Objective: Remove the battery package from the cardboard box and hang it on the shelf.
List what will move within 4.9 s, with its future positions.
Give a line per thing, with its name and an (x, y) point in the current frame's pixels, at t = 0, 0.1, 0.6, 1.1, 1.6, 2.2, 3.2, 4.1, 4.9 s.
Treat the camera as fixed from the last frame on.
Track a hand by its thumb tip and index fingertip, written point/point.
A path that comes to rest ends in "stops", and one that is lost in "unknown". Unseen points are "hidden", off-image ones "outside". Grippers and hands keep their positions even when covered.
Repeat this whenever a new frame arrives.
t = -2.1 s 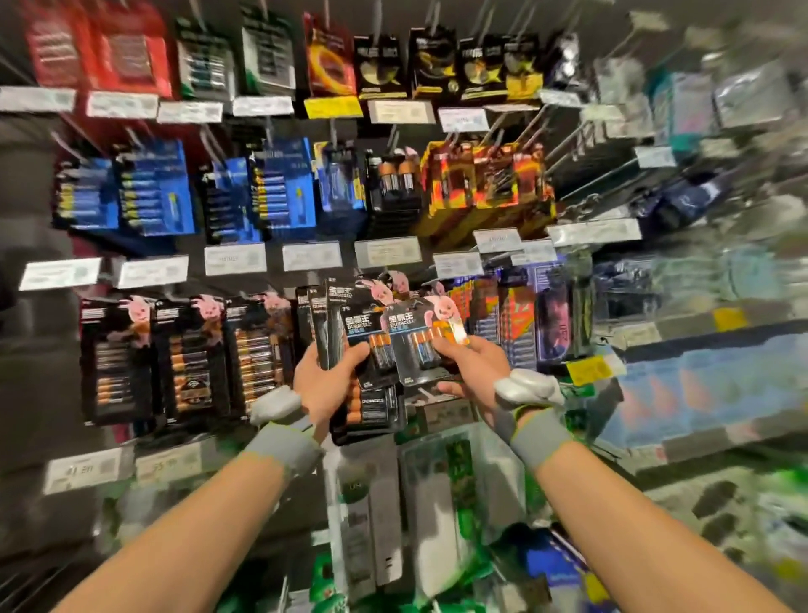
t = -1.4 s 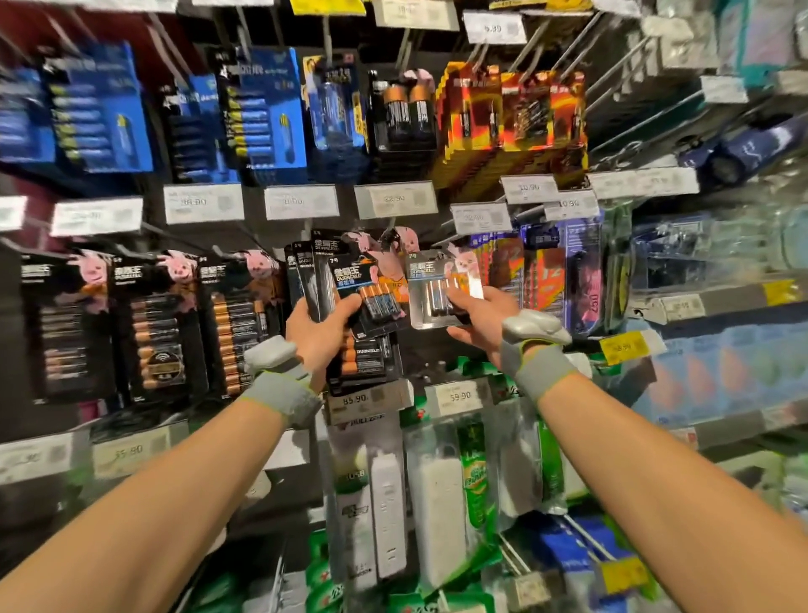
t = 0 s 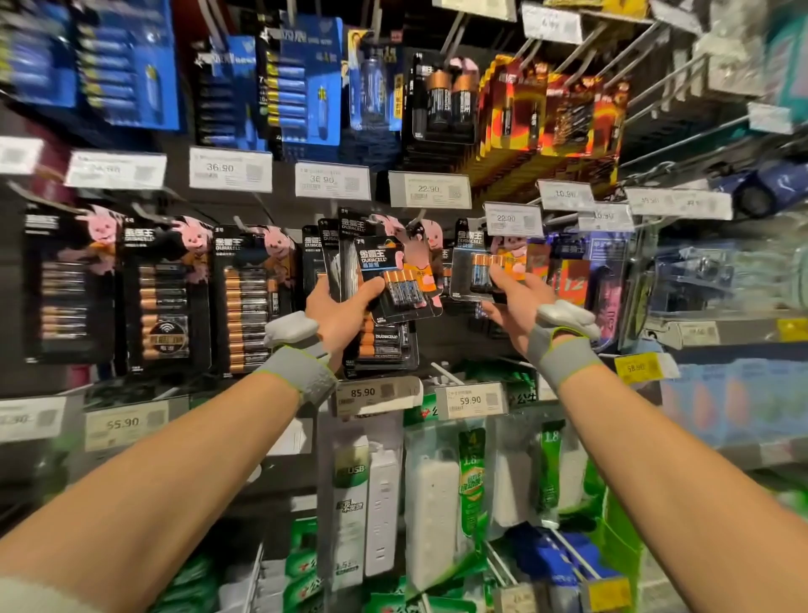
small Duracell four-battery pack: (489, 268) (494, 271) (477, 266) (467, 267) (458, 273) (467, 264) hidden hidden hidden
small Duracell four-battery pack: (398, 277) (398, 275) (388, 284) (387, 289) (391, 291) (409, 292) (506, 275) (501, 263) (479, 266)
large Duracell AA battery pack: (379, 307) (377, 307) (370, 310) (367, 312) (370, 312) (392, 323) (412, 299) (409, 300) (401, 297)
left hand: (386, 271)/(344, 278) (388, 272)/(341, 279) (378, 273)/(340, 276) (370, 283)/(356, 283) (372, 287)/(362, 283) (400, 284)/(370, 289) (419, 276)/(391, 279) (410, 283)/(395, 282) (399, 278)/(388, 278)
right hand: (491, 266)/(504, 269) (502, 266)/(522, 274) (477, 277)/(484, 277) (465, 283)/(462, 284) (456, 288)/(451, 298) (432, 262)/(430, 295) (504, 270)/(512, 278) (507, 257)/(521, 264) (473, 278)/(476, 276)

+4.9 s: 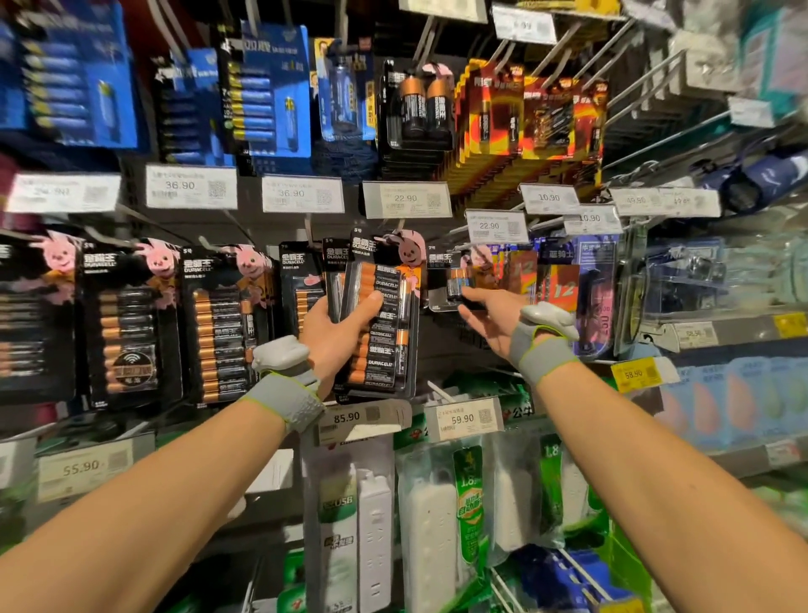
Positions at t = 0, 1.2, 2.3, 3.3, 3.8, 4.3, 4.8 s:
small Duracell four-battery pack: (465, 277) (444, 282) (450, 279) stops
large Duracell AA battery pack: (383, 313) (373, 313) (204, 348) (150, 346) (205, 326) (215, 330) (228, 324)
large Duracell AA battery pack: (337, 286) (336, 290) (114, 340) (18, 379) (66, 370) (85, 359) (118, 360)
left hand: (379, 293)/(368, 294) (370, 293)/(362, 295) (199, 320)/(182, 328) (39, 343)/(35, 345) (78, 335)/(64, 340) (85, 325)/(77, 328) (128, 330)/(118, 336)
right hand: (459, 289)/(462, 287) (448, 307)/(447, 309) (217, 329)/(235, 358) (150, 326)/(180, 334) (207, 310)/(235, 319) (218, 311)/(254, 316) (229, 312)/(259, 321)

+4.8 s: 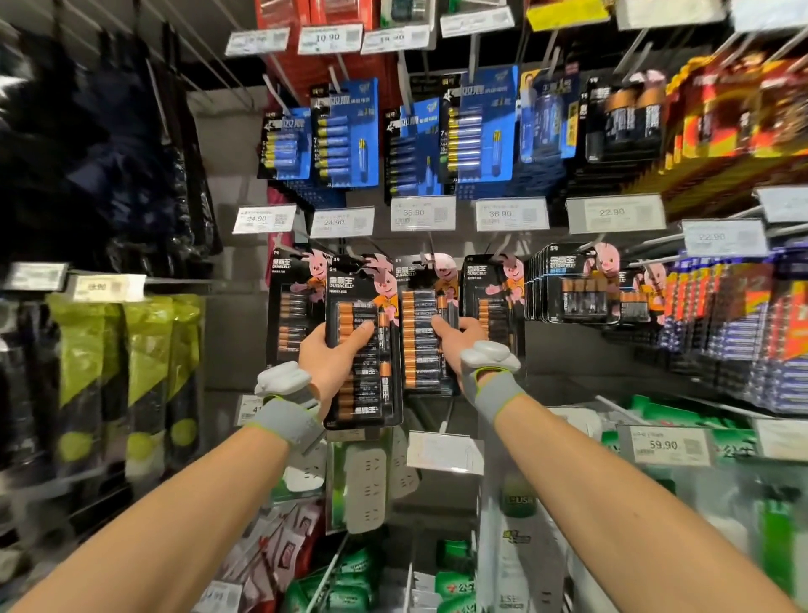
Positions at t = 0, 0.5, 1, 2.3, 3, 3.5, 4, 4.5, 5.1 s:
large Duracell AA battery pack: (364, 346) (372, 341) (380, 340) (418, 334) stops
left hand: (372, 325)/(364, 328) (380, 321)/(371, 325) (390, 317)/(382, 321) (404, 321)/(396, 324) (408, 318)/(400, 320) (411, 321)/(401, 322) (414, 324)/(403, 321) (411, 328)/(396, 328) (395, 356)/(389, 357)
right hand: (433, 315)/(450, 324) (430, 318)/(449, 328) (434, 326)/(457, 331) (430, 328)/(439, 332) (430, 326)/(444, 329) (437, 326)/(443, 331) (437, 328)/(455, 326) (435, 332)/(457, 332) (436, 355)/(457, 349)

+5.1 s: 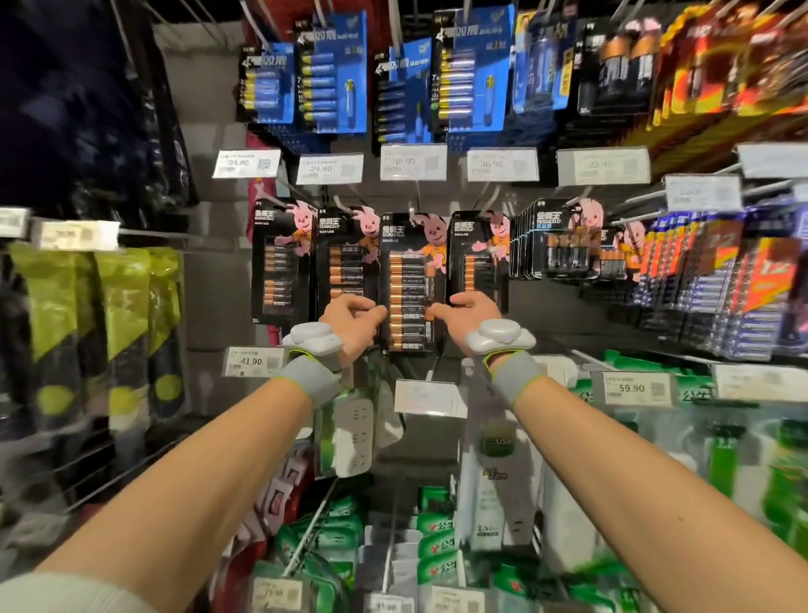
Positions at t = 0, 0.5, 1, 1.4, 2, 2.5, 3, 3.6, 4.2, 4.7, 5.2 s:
large Duracell AA battery pack: (413, 283) (370, 293) stops
left hand: (384, 306)/(378, 308) (384, 387)/(389, 392) outside outside outside outside outside outside outside outside outside
right hand: (424, 305)/(444, 300) (424, 376)/(420, 379) outside outside unknown

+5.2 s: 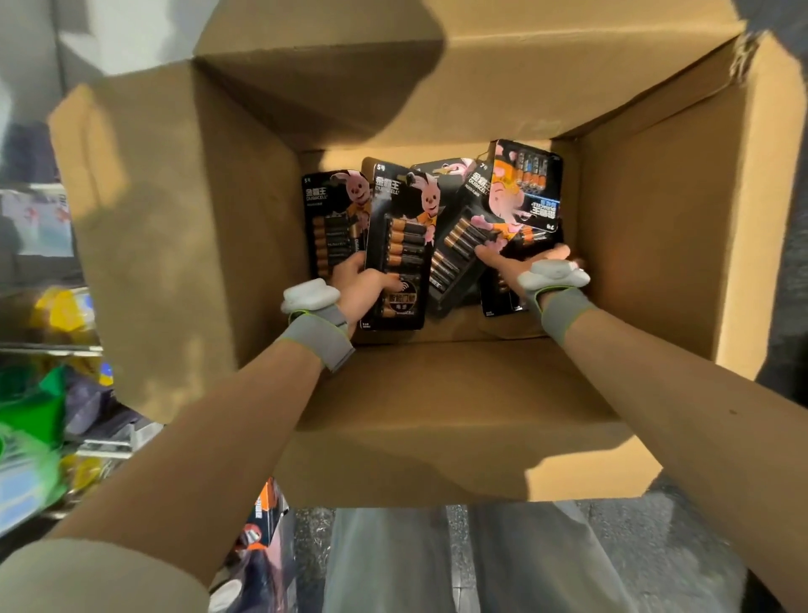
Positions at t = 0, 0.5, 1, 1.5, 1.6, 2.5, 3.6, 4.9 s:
Duracell battery pack with round label: (401, 249) (431, 237) (447, 242) (409, 249) (401, 260) outside hidden hidden
Duracell AAA battery pack: (515, 259) (526, 257) (525, 253) (498, 258) (493, 266) outside hidden hidden
small Duracell four-battery pack: (525, 186) (525, 186) (546, 177) (538, 179) (538, 186) outside hidden hidden
left hand: (398, 285)/(391, 258) (429, 263)/(412, 237) (445, 262)/(430, 243) (422, 264)/(384, 234) (414, 270)/(362, 242) outside unknown
right hand: (479, 244)/(562, 246) (500, 259)/(565, 254) (517, 258)/(561, 261) (495, 270)/(538, 270) (499, 280)/(534, 278) outside unknown

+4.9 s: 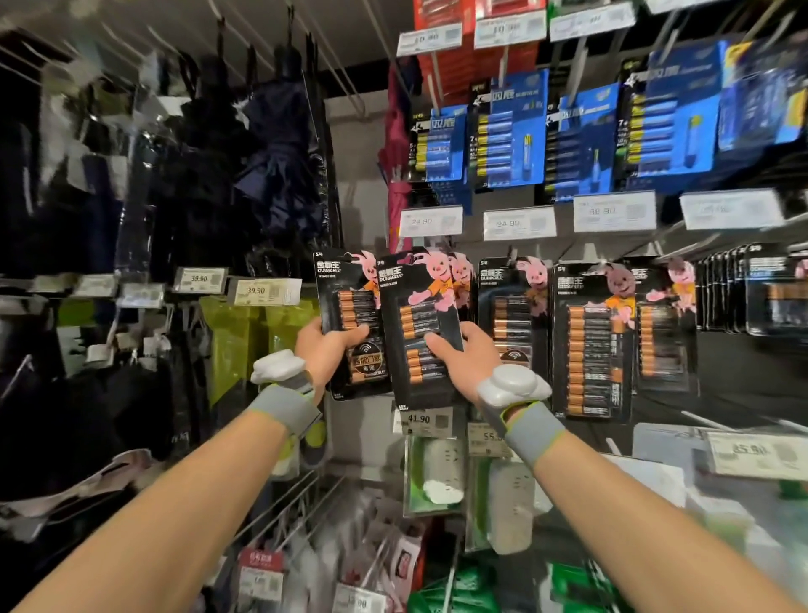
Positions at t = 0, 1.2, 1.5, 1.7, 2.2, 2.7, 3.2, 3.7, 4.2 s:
Duracell battery pack with round label: (355, 324) (372, 325) (378, 324) (379, 322) (399, 334) (434, 352) (460, 349) (519, 334) (521, 323)
Duracell AAA battery pack: (422, 330) (439, 318) (442, 318) (444, 316) (459, 302) (459, 302) hidden hidden hidden
Duracell AAA battery pack: hidden hidden hidden hidden hidden (387, 352) (391, 352) (437, 343) (442, 331)
left hand: (368, 331)/(355, 317) (379, 330)/(369, 317) (383, 330)/(378, 316) (384, 328)/(380, 314) (410, 342)/(398, 328) (424, 352)/(412, 346) (401, 359)/(398, 352) (440, 347)/(433, 339) (444, 342)/(436, 336)
right hand: (430, 333)/(440, 336) (436, 316)/(468, 313) (446, 317)/(468, 325) (447, 329)/(461, 335) (424, 327)/(434, 345) (444, 351)/(449, 364) (479, 354)/(480, 360) (538, 341)/(544, 341) (534, 328)/(541, 333)

